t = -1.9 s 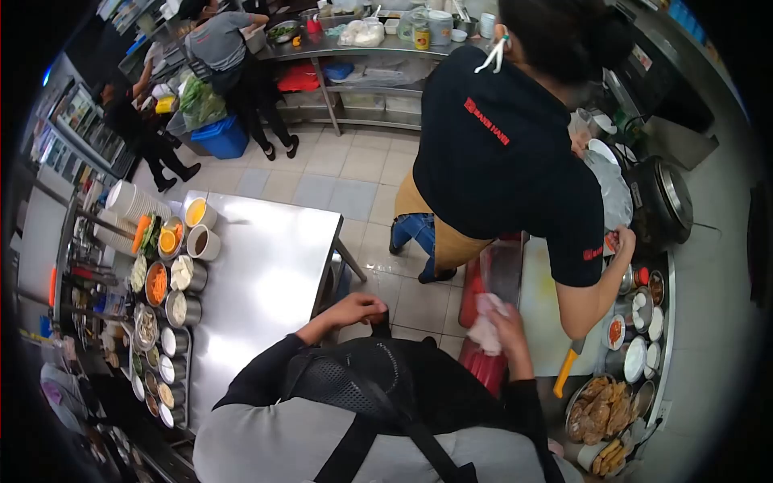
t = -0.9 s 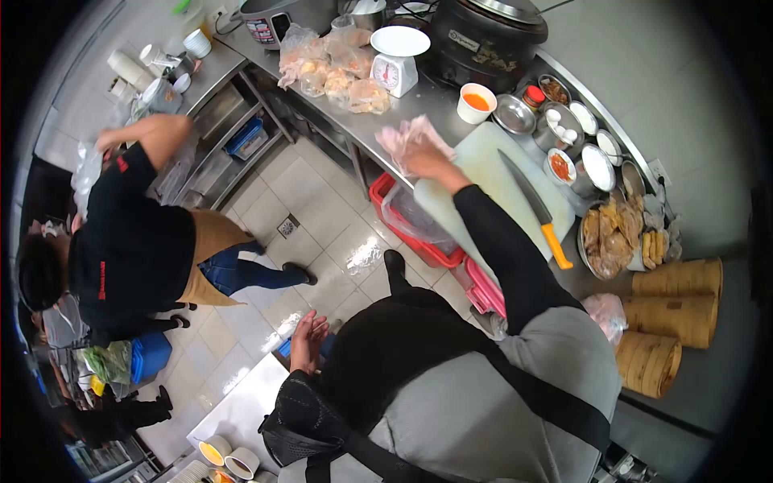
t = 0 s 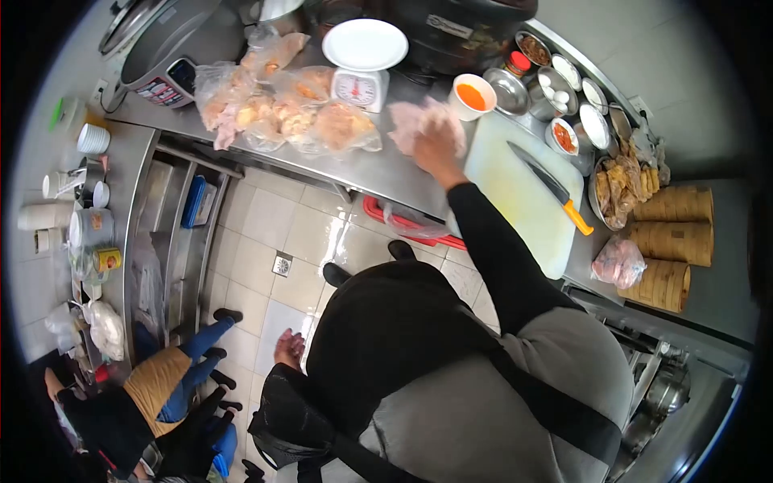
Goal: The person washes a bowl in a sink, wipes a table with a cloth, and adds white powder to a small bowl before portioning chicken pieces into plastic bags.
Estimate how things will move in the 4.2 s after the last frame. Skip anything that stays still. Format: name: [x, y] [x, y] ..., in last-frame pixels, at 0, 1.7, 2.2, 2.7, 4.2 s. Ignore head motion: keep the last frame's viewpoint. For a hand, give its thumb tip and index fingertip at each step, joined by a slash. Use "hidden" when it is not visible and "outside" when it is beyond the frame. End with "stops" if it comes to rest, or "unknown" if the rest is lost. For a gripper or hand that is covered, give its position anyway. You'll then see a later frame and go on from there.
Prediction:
pink cloth: [423, 126] [445, 159] stops

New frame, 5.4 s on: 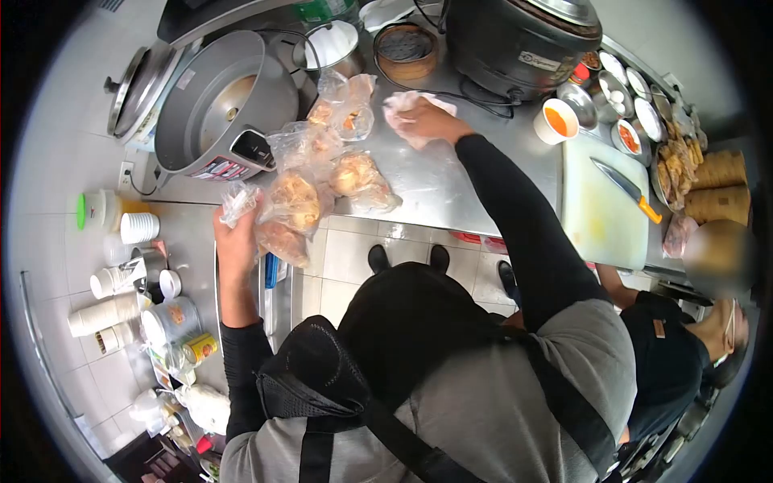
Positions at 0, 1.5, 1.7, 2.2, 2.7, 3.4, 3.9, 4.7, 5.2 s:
pink cloth: [411, 115] [530, 187] [512, 199] [487, 238] [487, 238] [527, 191] [533, 194] stops
pink cloth: [317, 193] [317, 193] [317, 193] [317, 193] [317, 193] [317, 193] [317, 193] [317, 193] [368, 95]
plastic bag of chicken: [302, 145] [302, 145] [302, 145] [281, 153] [262, 193] [262, 193] [278, 159] [243, 172] [236, 303]
plastic bag of chicken: [350, 117] [350, 117] [350, 117] [350, 117] [350, 117] [350, 117] [350, 117] [313, 127] [238, 281]
plastic bag of chicken: [324, 111] [324, 111] [324, 111] [324, 111] [324, 111] [324, 111] [324, 111] [303, 126] [236, 289]
plastic bag of chicken: [284, 242] [441, 117] stops
plastic bag of chicken: [294, 200] [493, 121] stops
plastic bag of chicken: [359, 179] [353, 184] [348, 183] [352, 179] [370, 166] [478, 160] stops
left hand: [256, 196]/[258, 196] [346, 191]/[343, 164] [336, 204]/[320, 177] [301, 156]/[301, 151] [370, 117]/[376, 107] [483, 123]/[483, 110] [296, 151]/[286, 145] [256, 141]/[257, 134] [217, 296]/[216, 290]
right hand: [406, 127]/[397, 118] [530, 189]/[543, 183] [518, 191]/[535, 187] [382, 176]/[389, 171] [384, 99]/[380, 99] [520, 217]/[532, 189] [360, 153]/[354, 101] [318, 73]/[318, 71] [365, 107]/[365, 103]

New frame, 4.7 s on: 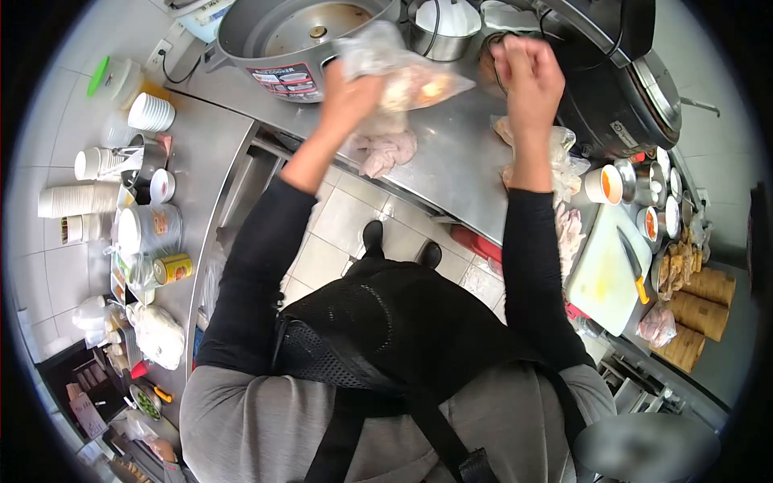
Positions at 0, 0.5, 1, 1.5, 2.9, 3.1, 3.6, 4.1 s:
pink cloth: [568, 239] [568, 239] [568, 239] [568, 239] [568, 239] [568, 239] [490, 218] [288, 167]
pink cloth: [386, 152] [470, 84] [401, 74] [291, 120] [601, 244] [579, 205] [561, 240] [417, 177]
plastic bag of chicken: [389, 93] [245, 234] [272, 234] [272, 245] [475, 141] [465, 139] stops
plastic bag of chicken: [429, 87] [255, 210] [284, 214] [283, 226] [503, 118] [499, 123] stops
plastic bag of chicken: [407, 80] [245, 216] [271, 222] [273, 233] [481, 97] [456, 99] stops
left hand: [382, 69]/[381, 63] [224, 218]/[225, 211] [253, 221]/[252, 219] [255, 233]/[256, 230] [487, 122]/[473, 98] [537, 223]/[540, 209] [483, 233]/[490, 224] [283, 174]/[277, 163]
right hand: [498, 48]/[495, 46] [461, 92]/[461, 88] [397, 89]/[392, 86] [295, 145]/[288, 138] [604, 259]/[609, 252] [578, 219]/[582, 209] [563, 261]/[570, 242] [426, 189]/[416, 175]

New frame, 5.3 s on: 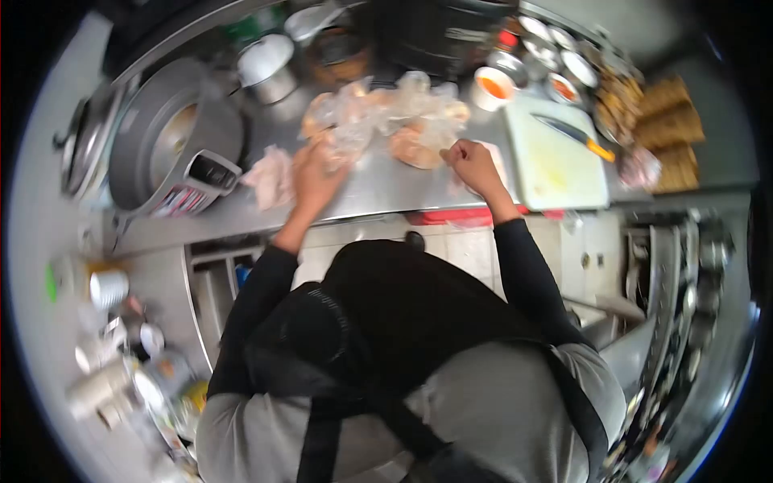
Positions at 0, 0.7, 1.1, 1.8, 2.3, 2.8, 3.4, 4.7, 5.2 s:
plastic bag of chicken: [341, 145] [356, 177] [350, 161] [365, 178] [355, 178] [289, 156] [286, 148] stops
plastic bag of chicken: [356, 109] [356, 109] [356, 109] [356, 109] [356, 109] [355, 102] [351, 163] [362, 176] [361, 175]
left hand: [339, 161]/[326, 148] [362, 178]/[352, 161] [359, 133]/[361, 132] [366, 178]/[361, 169] [340, 170]/[339, 164] [299, 168]/[288, 166] [374, 167]/[364, 147] [364, 173]/[351, 167] [362, 168]/[360, 163]
right hand: [445, 159]/[449, 161] [355, 174]/[355, 165] [402, 116]/[399, 126] [372, 163]/[363, 157] [353, 162]/[353, 162] [329, 119]/[350, 98] [366, 149]/[363, 148] [366, 160]/[364, 165] [370, 167]/[366, 165]

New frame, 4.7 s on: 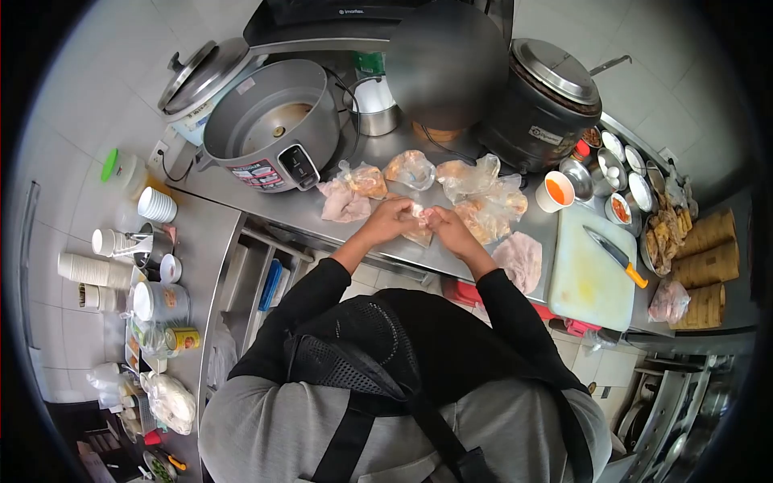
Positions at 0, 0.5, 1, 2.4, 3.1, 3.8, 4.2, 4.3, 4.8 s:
plastic bag of chicken: [418, 228] [418, 228] [411, 233] [358, 206] stops
plastic bag of chicken: [411, 170] [411, 170] [411, 170] [410, 175] [436, 219] [416, 218] [422, 243] stops
left hand: [421, 223]/[412, 215] [421, 220]/[420, 215] [405, 224]/[409, 217] [413, 190]/[395, 171] [433, 227]/[430, 214] [423, 213]/[420, 210] [432, 233]/[429, 230] [432, 228]/[432, 223] [420, 226]/[420, 222]
right hand: [427, 214]/[423, 218] [427, 222]/[425, 218] [420, 206]/[418, 207] [399, 165]/[406, 157] [447, 228]/[457, 233] [436, 222]/[437, 223] [444, 226]/[443, 223] [443, 227]/[443, 224] [430, 218]/[427, 219]

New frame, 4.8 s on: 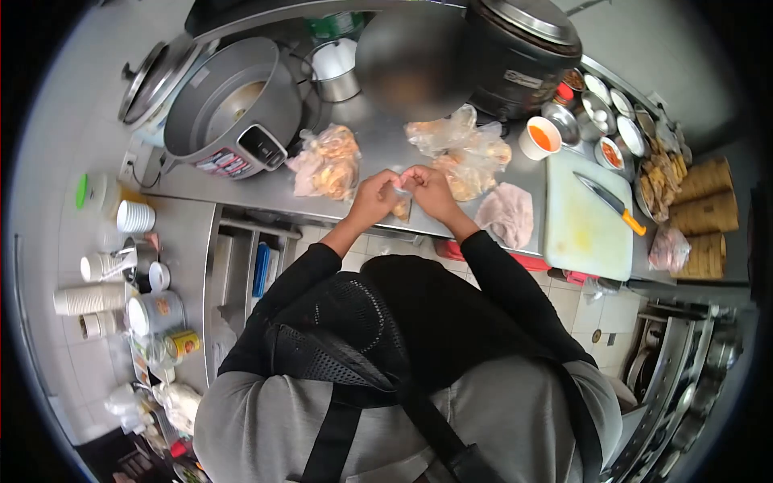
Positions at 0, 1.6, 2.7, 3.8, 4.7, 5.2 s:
plastic bag of chicken: [400, 202] [373, 164] [373, 164] [373, 164] hidden hidden
plastic bag of chicken: [435, 133] [461, 127] [403, 197] [373, 148] hidden hidden
plastic bag of chicken: [487, 149] [487, 149] [487, 149] [487, 149] [484, 154] [523, 147]
left hand: [396, 189]/[395, 185] [419, 134]/[420, 134] [396, 183]/[401, 178] [385, 157]/[371, 142] [506, 172]/[506, 160] [548, 158]/[545, 159]
right hand: [406, 179]/[402, 180] [428, 149]/[426, 150] [414, 173]/[411, 177] [418, 122]/[425, 93] [539, 185]/[540, 184] [533, 172]/[528, 176]

